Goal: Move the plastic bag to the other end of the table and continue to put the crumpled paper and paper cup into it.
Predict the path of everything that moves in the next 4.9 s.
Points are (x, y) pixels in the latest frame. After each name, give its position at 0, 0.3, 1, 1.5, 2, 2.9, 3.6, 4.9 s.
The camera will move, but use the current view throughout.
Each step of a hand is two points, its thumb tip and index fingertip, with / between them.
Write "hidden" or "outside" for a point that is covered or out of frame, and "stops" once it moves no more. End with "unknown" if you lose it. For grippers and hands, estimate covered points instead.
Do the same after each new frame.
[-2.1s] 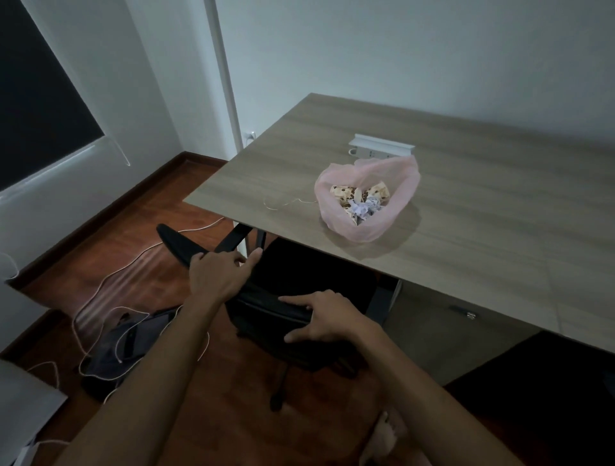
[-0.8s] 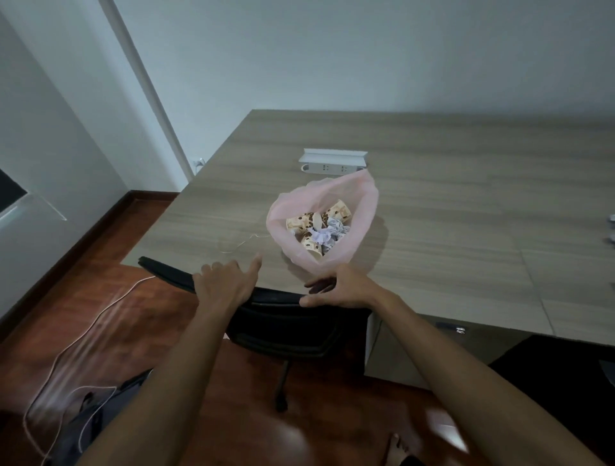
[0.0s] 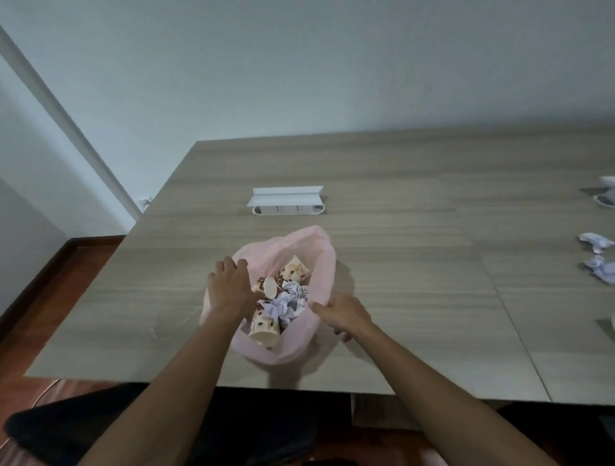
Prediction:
pink plastic bag: (274, 296) (283, 287) (477, 288) (594, 307) (585, 259) (574, 259) (580, 265) (574, 257)
coffee-bean patterned paper cup: hidden outside outside outside outside outside (562, 248) (565, 254)
coffee-bean patterned paper cup: hidden outside outside outside outside outside hidden (565, 221)
left hand: (262, 289)/(241, 265) (239, 261)/(234, 262) (427, 229)/(421, 236) (540, 226)/(529, 231) (544, 181)/(532, 186) (555, 199)/(550, 197) (561, 205)/(559, 202) (549, 191)/(548, 189)
right hand: (310, 303)/(324, 313) (335, 297)/(338, 305) (571, 331)/(577, 342) outside outside outside outside (600, 216)/(610, 207)

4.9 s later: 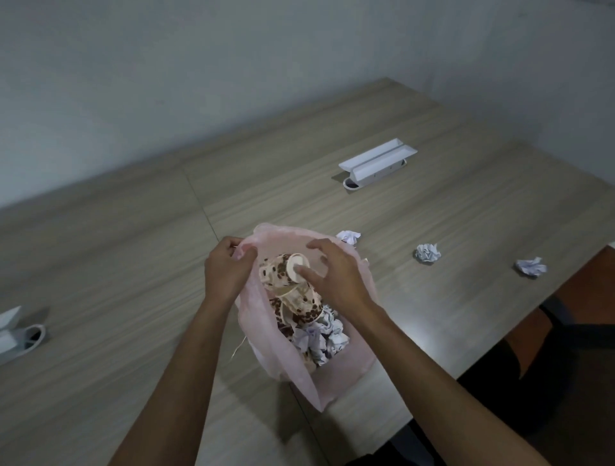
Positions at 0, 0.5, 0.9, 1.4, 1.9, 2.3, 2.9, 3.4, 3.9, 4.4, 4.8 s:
pink plastic bag: (303, 312) (304, 295) (283, 296) (297, 306) (300, 308) (303, 312) (305, 298) (306, 299) (306, 305) (307, 310) (307, 311)
coffee-bean patterned paper cup: (302, 302) (307, 284) (299, 280) (295, 289) stops
coffee-bean patterned paper cup: (284, 270) (282, 267) (273, 267) (269, 276) (272, 273) (275, 273) (280, 269) (285, 265) stops
crumpled white paper: hidden hidden hidden hidden (377, 282) (338, 254) hidden hidden hidden hidden hidden
crumpled white paper: (349, 237) (349, 237) (349, 237) (349, 237) (349, 237) (349, 237) (345, 236) (342, 235) (338, 236) (333, 238) hidden
left hand: (251, 249)/(251, 245) (228, 245)/(231, 243) (192, 251)/(196, 250) (222, 260)/(223, 259) (235, 264)/(238, 260) (243, 255)/(246, 257) (247, 239)/(249, 242) (255, 240)/(258, 241) (254, 248)/(257, 247) (260, 251)/(264, 253) (259, 253)/(261, 256)
right hand: (297, 269)/(307, 250) (375, 264)/(371, 265) (367, 260)/(361, 262) (362, 254)/(358, 247) (368, 286)/(369, 282) (334, 242)/(334, 233) (336, 211)/(334, 212) (343, 245)/(338, 241) (365, 262)/(362, 262) (334, 246)/(342, 241) (356, 296)/(378, 281)

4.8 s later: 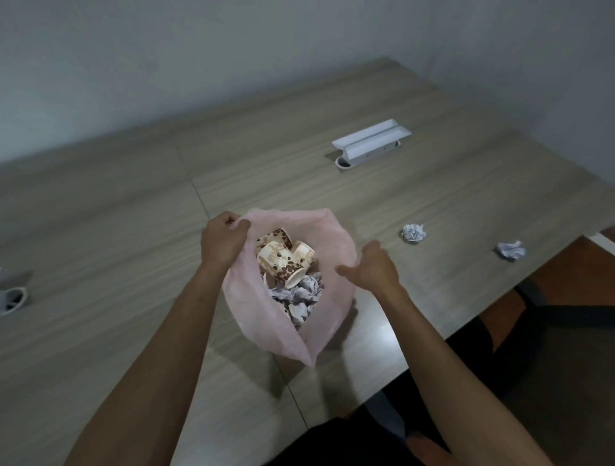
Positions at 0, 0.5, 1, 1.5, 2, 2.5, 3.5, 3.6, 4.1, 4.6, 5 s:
pink plastic bag: (290, 281) (334, 271) (346, 279) (344, 278) (342, 276) (353, 276) (385, 289) (384, 289) (375, 276) (371, 259) (383, 261)
coffee-bean patterned paper cup: (282, 263) (334, 258) (334, 264) (333, 263) (330, 261) (343, 262) (383, 264) (382, 263) (381, 253) (368, 240) (379, 246)
coffee-bean patterned paper cup: (274, 239) (317, 238) (322, 240) (320, 239) (318, 237) (337, 237) (397, 244) (396, 243) (382, 230) (370, 222) (379, 225)
crumpled white paper: (413, 233) (413, 233) (414, 232) (419, 255) (348, 237) hidden hidden hidden hidden hidden hidden
crumpled white paper: (510, 250) (510, 250) (510, 250) (510, 250) (510, 250) (510, 250) (494, 257) (490, 259) (480, 194) hidden hidden
left hand: (244, 222)/(246, 225) (286, 216)/(287, 222) (317, 214)/(320, 216) (309, 216)/(313, 217) (307, 218)/(309, 222) (342, 209)/(345, 213) (415, 194)/(417, 199) (410, 192)/(411, 199) (354, 187)/(358, 192) (346, 199)/(327, 188) (405, 218)/(380, 192)
right hand: (339, 269)/(362, 255) (404, 254)/(404, 254) (412, 237)/(417, 227) (413, 256)/(412, 255) (335, 237)/(337, 225) (436, 219)/(431, 216) (497, 261)/(493, 260) (492, 264)/(490, 266) (470, 187)/(476, 186) (385, 252)/(389, 247) (479, 266)/(474, 262)

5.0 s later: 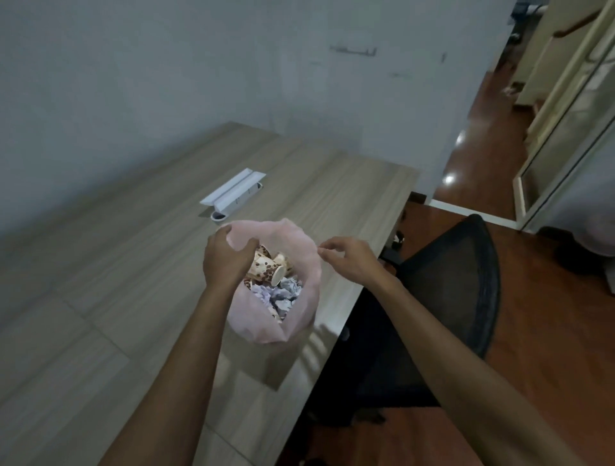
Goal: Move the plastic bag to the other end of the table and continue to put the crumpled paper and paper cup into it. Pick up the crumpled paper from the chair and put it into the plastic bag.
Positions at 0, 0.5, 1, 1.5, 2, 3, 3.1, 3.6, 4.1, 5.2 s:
pink plastic bag: (272, 281) (261, 276) (261, 276) (261, 276) (261, 276) (261, 276) (261, 276) (283, 278) (329, 281) (324, 288)
black mesh office chair: (428, 317) (405, 325) (427, 341) (473, 389) (513, 433) (496, 416) stops
coffee-bean patterned paper cup: (266, 270) (259, 266) (259, 266) (259, 266) (259, 266) (259, 266) (259, 266) (275, 270) (325, 268) (322, 270)
coffee-bean patterned paper cup: (260, 254) (261, 252) (261, 252) (261, 252) (261, 252) (261, 252) (261, 252) (267, 254) (325, 250) (325, 252)
crumpled white paper: hidden hidden hidden (389, 413) (389, 413) (389, 413) (389, 413) (389, 413) (389, 413) (389, 384)
left hand: (255, 238)/(231, 226) (465, 335)/(431, 300) (554, 427)/(521, 379) outside outside (338, 297)/(322, 288) (299, 282)/(282, 273) (256, 261)/(250, 255) (291, 257)/(291, 250) (281, 278)/(282, 279)
right hand: (320, 251)/(320, 250) (470, 315)/(485, 284) (515, 343)/(524, 308) outside outside (350, 289)/(359, 289) (326, 277)/(341, 278) (343, 280)/(343, 286) (380, 307)/(377, 319) (385, 385)/(384, 382)

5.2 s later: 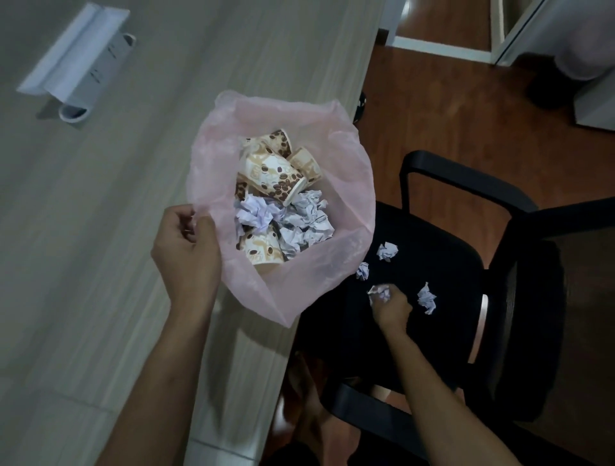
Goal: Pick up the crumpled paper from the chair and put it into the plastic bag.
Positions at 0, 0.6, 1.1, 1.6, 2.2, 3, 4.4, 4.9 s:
crumpled white paper: (380, 293) (298, 217) (305, 232) (302, 231) (299, 237) (310, 243) (310, 239) (305, 243)
crumpled white paper: (362, 271) (362, 266) (362, 261) (369, 233) (383, 164) (338, 227) stops
crumpled white paper: (387, 252) (387, 252) (387, 252) (387, 252) (387, 252) (387, 252) hidden (414, 220)
left hand: (199, 216)/(202, 215) (203, 202)/(205, 203) (231, 195)/(234, 199) (226, 198)/(231, 201) (199, 189)/(202, 191) (231, 180)/(234, 181) (230, 198)/(236, 202) (211, 193)/(213, 195)
right hand: (376, 296)/(374, 293) (279, 250)/(284, 185) (356, 253)/(360, 249) (355, 278)/(354, 280) (390, 180)/(405, 165) (416, 207)/(415, 202) (359, 275)/(363, 273) (410, 227)/(416, 220)

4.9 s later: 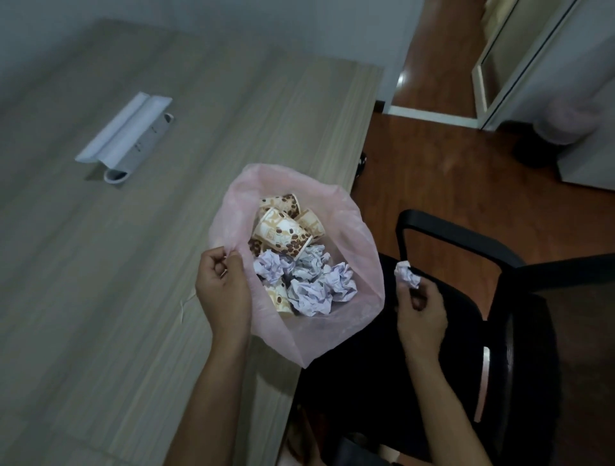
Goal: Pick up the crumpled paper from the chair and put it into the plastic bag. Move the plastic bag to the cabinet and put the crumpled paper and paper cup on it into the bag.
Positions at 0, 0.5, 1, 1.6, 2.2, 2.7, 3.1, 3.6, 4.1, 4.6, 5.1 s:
pink plastic bag: (298, 261) (288, 258) (261, 253) (300, 275) (315, 277) (313, 283) (298, 289) (213, 276) (155, 296) (198, 305) (241, 361)
coffee-bean patterned paper cup: (283, 233) (276, 236) (251, 234) (282, 242) (296, 245) (294, 248) (279, 254) (211, 255) (120, 289) (179, 281) (231, 343)
coffee-bean patterned paper cup: (280, 206) (274, 207) (276, 208) (295, 219) (304, 224) (305, 227) (296, 233) (245, 220) (178, 243) (214, 243) hidden
crumpled white paper: (425, 350) (425, 350) (425, 350) (422, 345) (419, 340) (417, 310) (333, 324) hidden hidden hidden hidden
left hand: (232, 253)/(233, 254) (206, 239)/(208, 242) (168, 232)/(170, 236) (210, 266)/(212, 266) (234, 276)/(238, 281) (221, 286)/(223, 282) (204, 286)/(205, 283) (98, 269)/(100, 266) (38, 299)/(42, 298) (93, 300)/(65, 300) (353, 274)/(277, 251)
right hand: (403, 282)/(408, 277) (362, 265)/(369, 246) (364, 215)/(363, 204) (413, 269)/(403, 277) (404, 356)/(412, 342) (411, 305)/(420, 304) (337, 300)/(349, 280) (337, 204)/(336, 202) (291, 205)/(289, 203) (308, 252)/(317, 238) (480, 260)/(473, 262)

